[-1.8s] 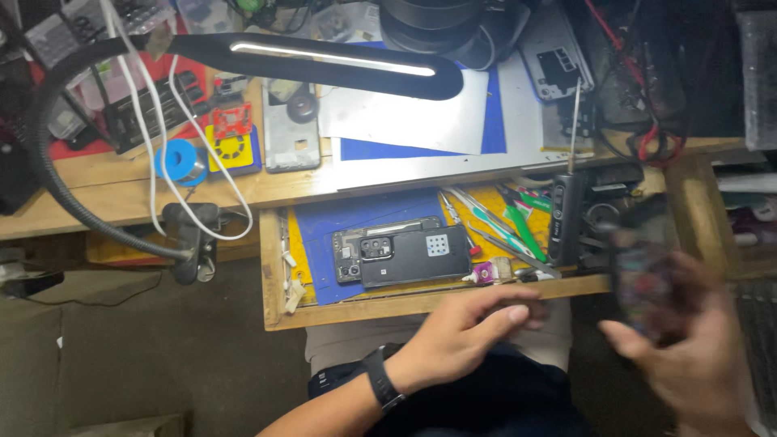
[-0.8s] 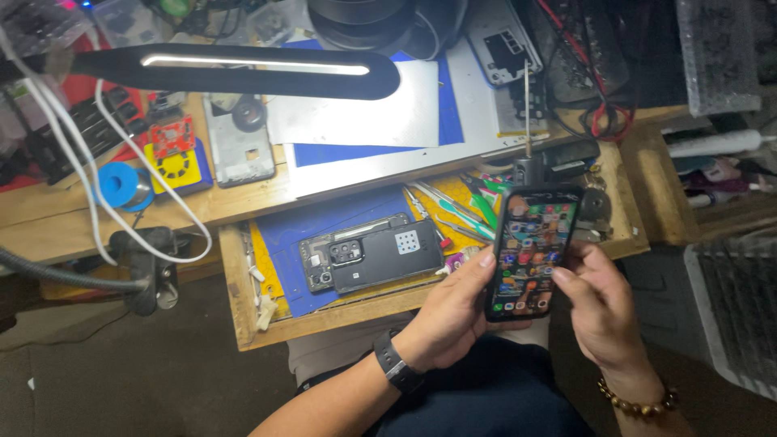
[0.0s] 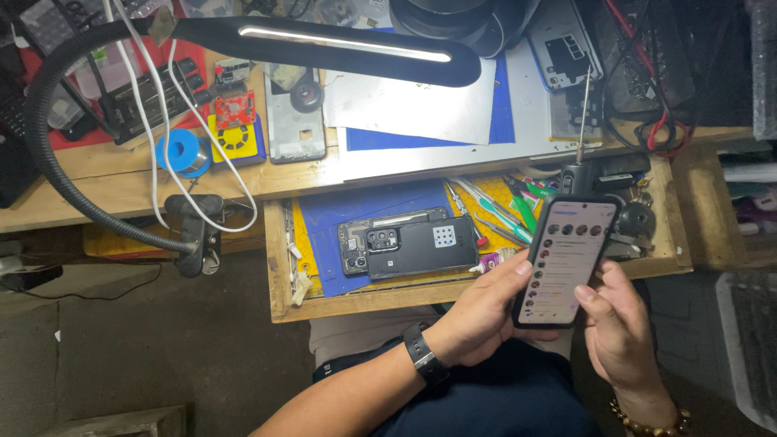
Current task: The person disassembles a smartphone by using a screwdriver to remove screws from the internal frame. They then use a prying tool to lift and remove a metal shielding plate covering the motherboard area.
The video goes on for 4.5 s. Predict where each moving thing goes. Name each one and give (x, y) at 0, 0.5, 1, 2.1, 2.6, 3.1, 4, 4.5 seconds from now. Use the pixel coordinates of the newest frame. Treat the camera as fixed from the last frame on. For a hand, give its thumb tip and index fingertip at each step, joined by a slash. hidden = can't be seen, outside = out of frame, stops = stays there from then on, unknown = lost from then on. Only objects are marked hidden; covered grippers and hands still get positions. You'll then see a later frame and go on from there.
black smartphone with lit screen: (566, 262) (582, 275) (614, 251) (764, 194) outside outside hidden hidden
left hand: (523, 264)/(551, 250) (546, 282)/(569, 264) (389, 231)/(378, 195) (381, 246)/(372, 221) (381, 247)/(372, 223) (383, 246)/(371, 222) (357, 239)/(345, 214) (351, 258)/(333, 214)
right hand: (586, 288)/(573, 259) (617, 286)/(590, 253) (642, 266)/(624, 231) (733, 241)/(771, 188) outside outside unknown

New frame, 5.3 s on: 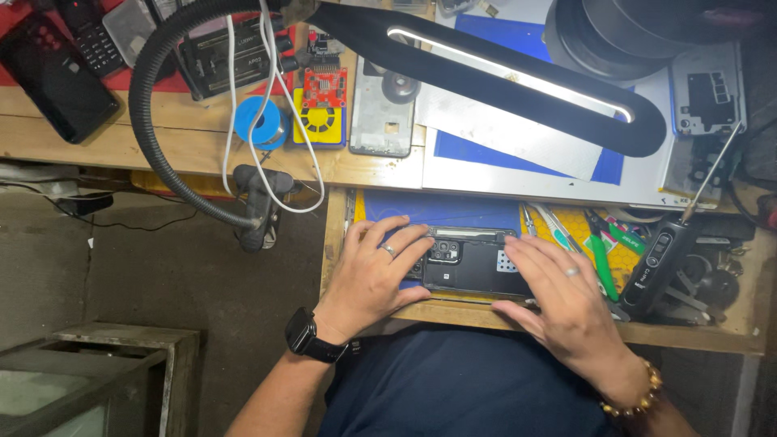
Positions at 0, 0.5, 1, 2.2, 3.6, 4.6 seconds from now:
black phone back cover with sticker: (478, 267) (485, 260) (525, 238) (457, 219) stops
opened smartphone with exposed internals: (459, 248) (461, 249) (455, 261) (441, 273) (420, 285) (427, 295)
silver precision screwdriver with red cap: (529, 223) (529, 223) (529, 223) (529, 223) (548, 250) (493, 231)
left hand: (426, 298)/(429, 240) (423, 288)/(426, 226) (413, 292)/(411, 226) (422, 303)/(403, 198) (356, 229)/(429, 207) (383, 228)/(446, 215)
right hand: (500, 305)/(514, 247) (501, 292)/(511, 229) (540, 278)/(548, 212) (465, 314)/(479, 237) (565, 256)/(583, 233) (478, 242)/(486, 225)

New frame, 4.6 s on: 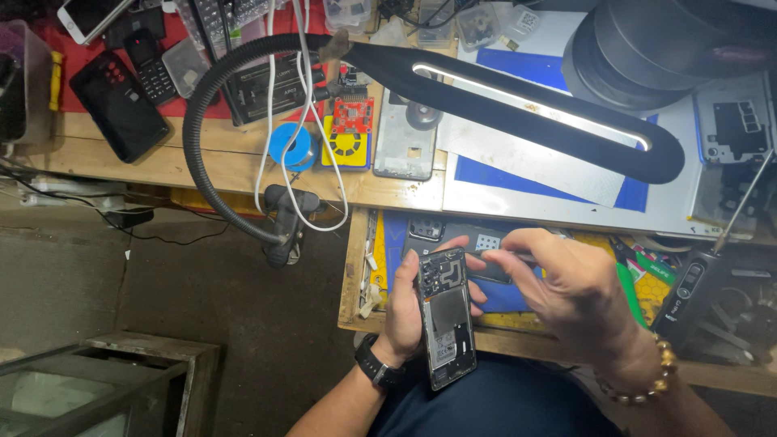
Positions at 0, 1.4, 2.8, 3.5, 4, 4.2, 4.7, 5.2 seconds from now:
opened smartphone with exposed internals: (446, 317) (457, 316) (458, 314) (462, 319) (463, 312) (462, 306) stops
silver precision screwdriver with red cap: (512, 255) (533, 258) (530, 268) (526, 264) (531, 262) (529, 261) (531, 263) (538, 270)
left hand: (403, 248)/(465, 237) (426, 242)/(481, 242) (426, 241)/(482, 243) (436, 244)/(489, 247) (442, 252)/(487, 240) (442, 250)/(484, 239) (443, 249)/(487, 241) (446, 249)/(490, 244)
right hand: (496, 263)/(504, 247) (526, 273)/(525, 246) (522, 275)/(523, 263) (526, 272)/(522, 248) (532, 274)/(531, 252) (533, 274)/(532, 246) (531, 277)/(527, 247) (535, 279)/(530, 255)

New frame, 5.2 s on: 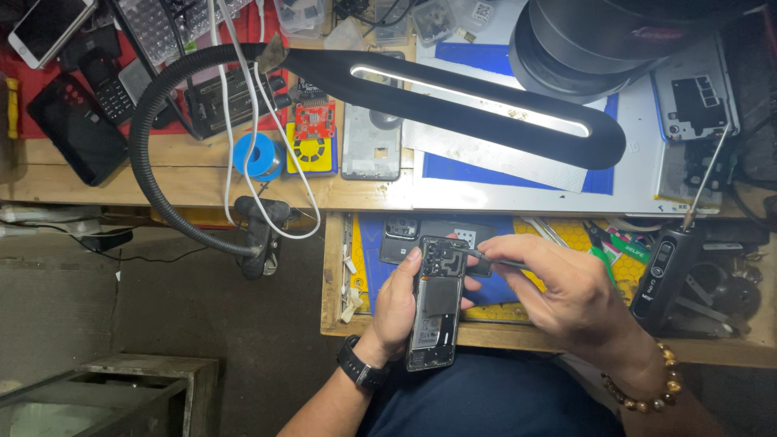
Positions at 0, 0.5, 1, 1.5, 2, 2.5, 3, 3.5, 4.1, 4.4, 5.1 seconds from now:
silver precision screwdriver with red cap: (503, 262) (529, 256) (510, 271) (508, 276) (503, 273) (490, 271) (495, 271) (497, 272) (493, 275) (518, 271) (482, 282)
left hand: (413, 248)/(459, 240) (399, 242)/(443, 225) (401, 241)/(450, 231) (403, 240)/(459, 245) (405, 243)/(455, 235) (401, 243)/(453, 233) (399, 242)/(460, 245) (399, 242)/(461, 250) (398, 241)/(462, 254) (397, 242)/(460, 251) (398, 241)/(455, 244)
right hand: (497, 273)/(490, 249) (513, 265)/(513, 250) (509, 282)/(507, 268) (500, 284)/(503, 272) (491, 276)/(492, 260) (500, 287)/(490, 270) (496, 286)/(492, 258) (494, 288)/(491, 260) (493, 291)/(486, 263) (513, 280)/(505, 261) (478, 293)/(479, 276)

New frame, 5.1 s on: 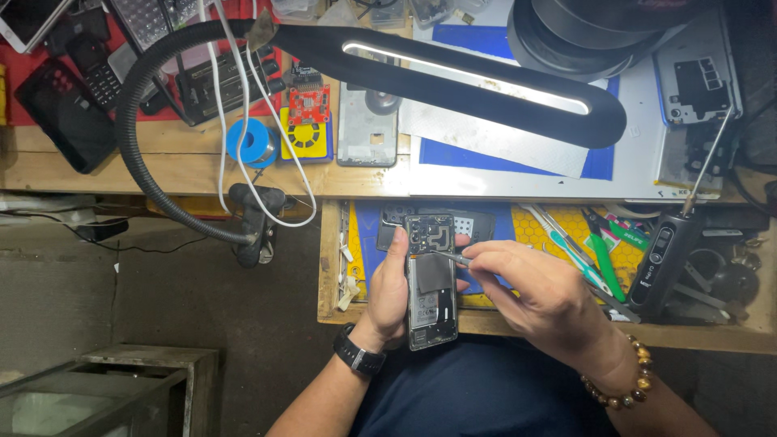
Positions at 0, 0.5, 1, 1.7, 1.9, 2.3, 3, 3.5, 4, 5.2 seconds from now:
silver precision screwdriver with red cap: (478, 266) (468, 262) (465, 262) (470, 258) (469, 259) (470, 260) (470, 263) (498, 259) (455, 267) (455, 266)
left hand: (394, 227)/(452, 230) (397, 229)/(456, 234) (399, 231)/(457, 241) (388, 230)/(454, 238) (389, 228)/(454, 240) (391, 229)/(456, 241) (393, 228)/(460, 244) (393, 227)/(451, 228) (396, 228)/(435, 208) (391, 233)/(441, 214)
right hand: (475, 277)/(475, 260) (468, 274)/(461, 251) (465, 276)/(472, 259) (466, 271)/(465, 249) (467, 274)/(462, 248) (470, 278)/(461, 250) (472, 283)/(461, 248) (499, 271)/(497, 253) (452, 283)/(453, 263) (456, 281)/(450, 263)

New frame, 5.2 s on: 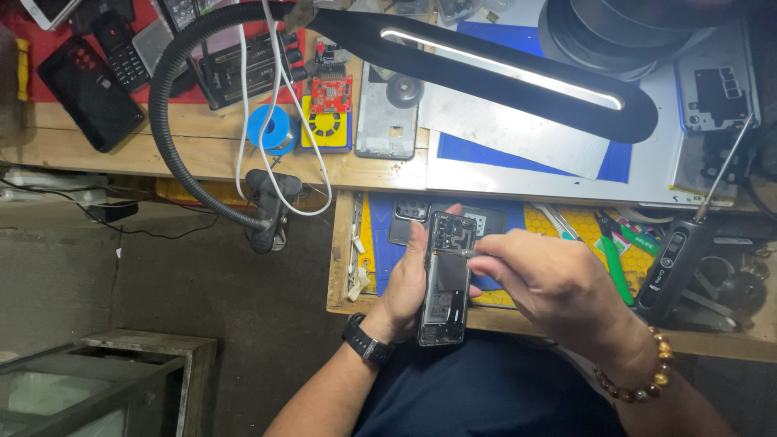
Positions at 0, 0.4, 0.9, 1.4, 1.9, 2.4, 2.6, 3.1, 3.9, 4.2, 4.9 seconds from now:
silver precision screwdriver with red cap: (478, 255) (486, 258) (486, 260) (512, 246) (512, 245) (506, 243) (507, 244) (508, 246) (509, 242) (505, 246) (513, 233)
left hand: (410, 223)/(458, 208) (412, 222)/(460, 208) (417, 222)/(461, 208) (422, 222)/(461, 206) (427, 223)/(462, 207) (428, 223)/(463, 207) stops
right hand: (478, 270)/(474, 252) (480, 277)/(477, 249) (482, 280)/(477, 253) (511, 257)/(508, 241) (503, 247)/(503, 232) (504, 253)/(515, 246) (504, 262)/(504, 244) (502, 258)/(501, 237) (506, 260)/(495, 233) (505, 261)/(496, 234) (495, 245)/(493, 227)

